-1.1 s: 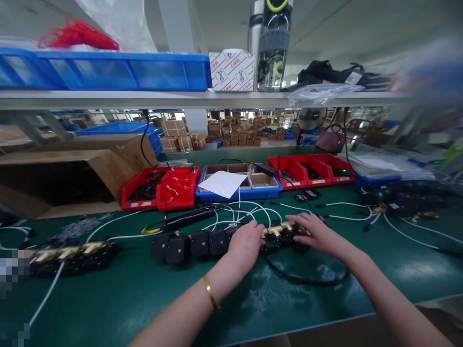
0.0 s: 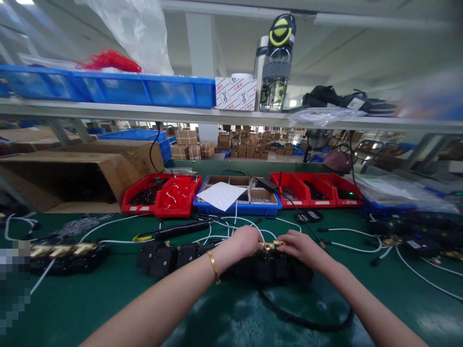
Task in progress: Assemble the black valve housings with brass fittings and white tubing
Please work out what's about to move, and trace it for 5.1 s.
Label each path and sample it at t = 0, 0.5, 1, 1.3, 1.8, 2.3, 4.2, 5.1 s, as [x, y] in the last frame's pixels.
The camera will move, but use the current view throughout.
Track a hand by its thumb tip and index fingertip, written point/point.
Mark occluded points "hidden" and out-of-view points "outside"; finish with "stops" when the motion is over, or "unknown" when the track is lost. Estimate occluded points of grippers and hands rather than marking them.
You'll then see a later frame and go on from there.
black valve housing with brass fitting: [302, 270] [298, 266] [296, 263] [296, 264] [291, 259] stops
black valve housing with brass fitting: [283, 266] [279, 263] [277, 257] stops
black valve housing with brass fitting: [264, 267] [261, 260] [258, 257] stops
black valve housing with brass fitting: [245, 267] [243, 259] [242, 257] [242, 257] [239, 261] stops
left hand: [265, 250]/[261, 248] [261, 247]/[256, 244] [256, 242]/[252, 238] [256, 239]/[250, 234] [262, 252]/[261, 243] [230, 212]/[229, 204] [151, 201]/[156, 197] [116, 282]/[130, 268]
right hand: [279, 248]/[276, 246] [270, 243]/[279, 250] [270, 242]/[275, 245] [275, 239]/[280, 244] [280, 234]/[284, 237] [251, 200]/[254, 199] [240, 185]/[241, 186] [125, 302]/[95, 295]

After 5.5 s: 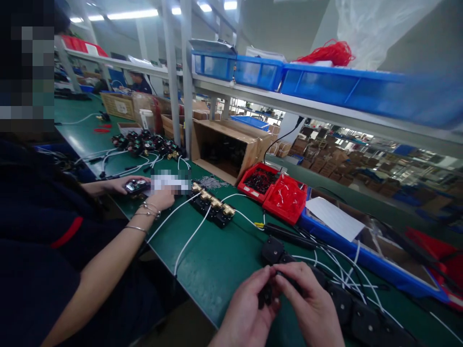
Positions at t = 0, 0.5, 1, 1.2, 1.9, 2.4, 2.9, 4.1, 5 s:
small black round caps: [266, 292] [276, 276] [280, 281] [280, 280] hidden hidden hidden hidden hidden
left hand: [269, 267]/[273, 267] [274, 266]/[277, 271] [279, 279]/[284, 281] [282, 281]/[285, 277] [271, 258]/[261, 236] [271, 260]/[266, 237] [270, 259]/[268, 238] [273, 265]/[279, 235] [274, 268]/[279, 240]
right hand: [280, 279]/[275, 270] [281, 279]/[281, 281] [295, 292]/[288, 293] [294, 293]/[285, 291] [273, 242]/[273, 242] [274, 239]/[272, 239] [272, 238]/[268, 239] [274, 238]/[272, 240] [275, 242]/[273, 244]

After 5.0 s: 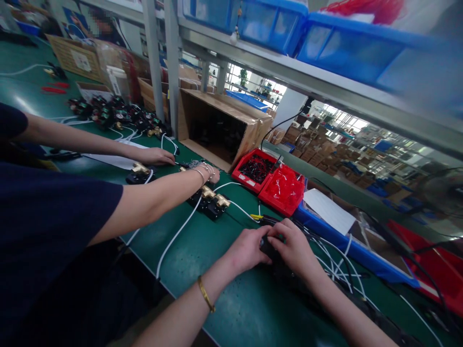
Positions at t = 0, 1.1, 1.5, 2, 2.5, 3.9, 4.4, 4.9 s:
small black round caps: hidden hidden hidden hidden hidden hidden [271, 310] [296, 332]
left hand: [271, 266]/[277, 236] [271, 264]/[276, 237] [269, 253]/[277, 233] [266, 263]/[264, 225] [277, 314]/[283, 262] [279, 283]/[293, 256] [270, 276]/[283, 281] [301, 294]/[316, 303]
right hand: [273, 239]/[271, 241] [274, 238]/[272, 241] [274, 239]/[270, 243] [299, 263]/[293, 268] [291, 303]/[288, 305] [292, 267]/[291, 279] [315, 329]/[307, 318] [331, 322]/[318, 312]

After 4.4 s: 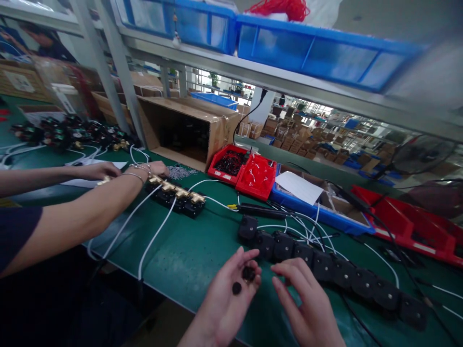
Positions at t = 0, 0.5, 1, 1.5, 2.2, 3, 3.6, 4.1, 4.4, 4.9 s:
small black round caps: [245, 278] [265, 289] hidden hidden hidden hidden hidden [296, 296] hidden hidden
left hand: [242, 251]/[254, 253] [268, 259]/[282, 263] [272, 255]/[281, 233] [273, 254]/[283, 234] [274, 245]/[281, 239] [274, 237]/[277, 239] [287, 245]/[284, 235] [289, 259]/[310, 265] [304, 268]/[306, 263] [298, 272]/[301, 242]
right hand: [278, 281]/[271, 274] [291, 272]/[283, 269] [299, 248]/[296, 248] [290, 246]/[282, 246] [284, 239]/[279, 242] [282, 235]/[280, 241] [311, 259]/[309, 265] [309, 290]/[296, 291] [322, 272]/[312, 272] [316, 259]/[310, 258]

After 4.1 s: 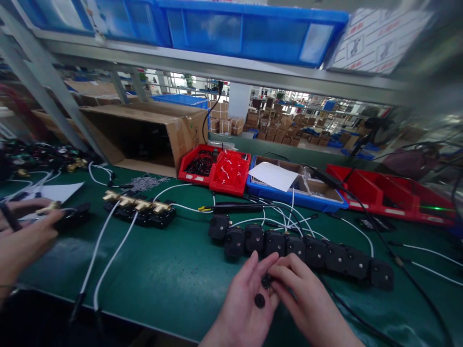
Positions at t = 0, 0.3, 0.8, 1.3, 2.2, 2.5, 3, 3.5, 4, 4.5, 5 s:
left hand: [256, 253]/[278, 255] [269, 260]/[274, 254] [270, 264]/[271, 233] [269, 260]/[271, 232] [269, 259]/[270, 230] [269, 258]/[270, 230] [268, 256]/[268, 232] [267, 258]/[268, 232] [269, 261]/[270, 229] [267, 257]/[270, 231] [257, 254]/[272, 256]
right hand: [277, 281]/[265, 284] [286, 260]/[280, 261] [284, 247]/[279, 247] [279, 244]/[271, 243] [274, 240]/[269, 243] [275, 242]/[269, 244] [276, 243]/[270, 242] [274, 245]/[272, 247] [274, 238]/[273, 243] [274, 240]/[277, 247] [288, 282]/[284, 281]

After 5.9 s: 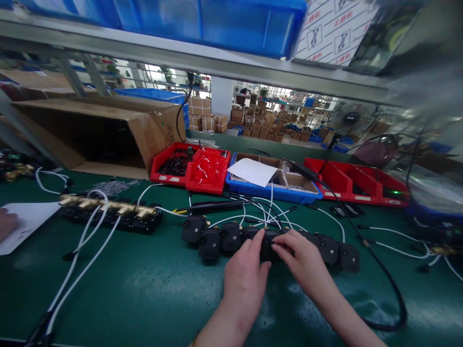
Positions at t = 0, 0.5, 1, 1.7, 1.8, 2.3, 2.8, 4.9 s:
small black round caps: hidden hidden hidden [262, 284] [269, 279] [283, 280] hidden hidden
left hand: [263, 265]/[263, 231] [262, 259]/[265, 233] [262, 260]/[265, 233] [250, 247]/[269, 246] [251, 246]/[274, 243] [262, 246]/[292, 244] [280, 259]/[290, 231] unknown
right hand: [275, 246]/[272, 248] [272, 242]/[270, 244] [273, 243]/[273, 250] [291, 283]/[285, 278] [289, 288]/[282, 275] [290, 287]/[285, 288] [305, 254]/[300, 251] unknown

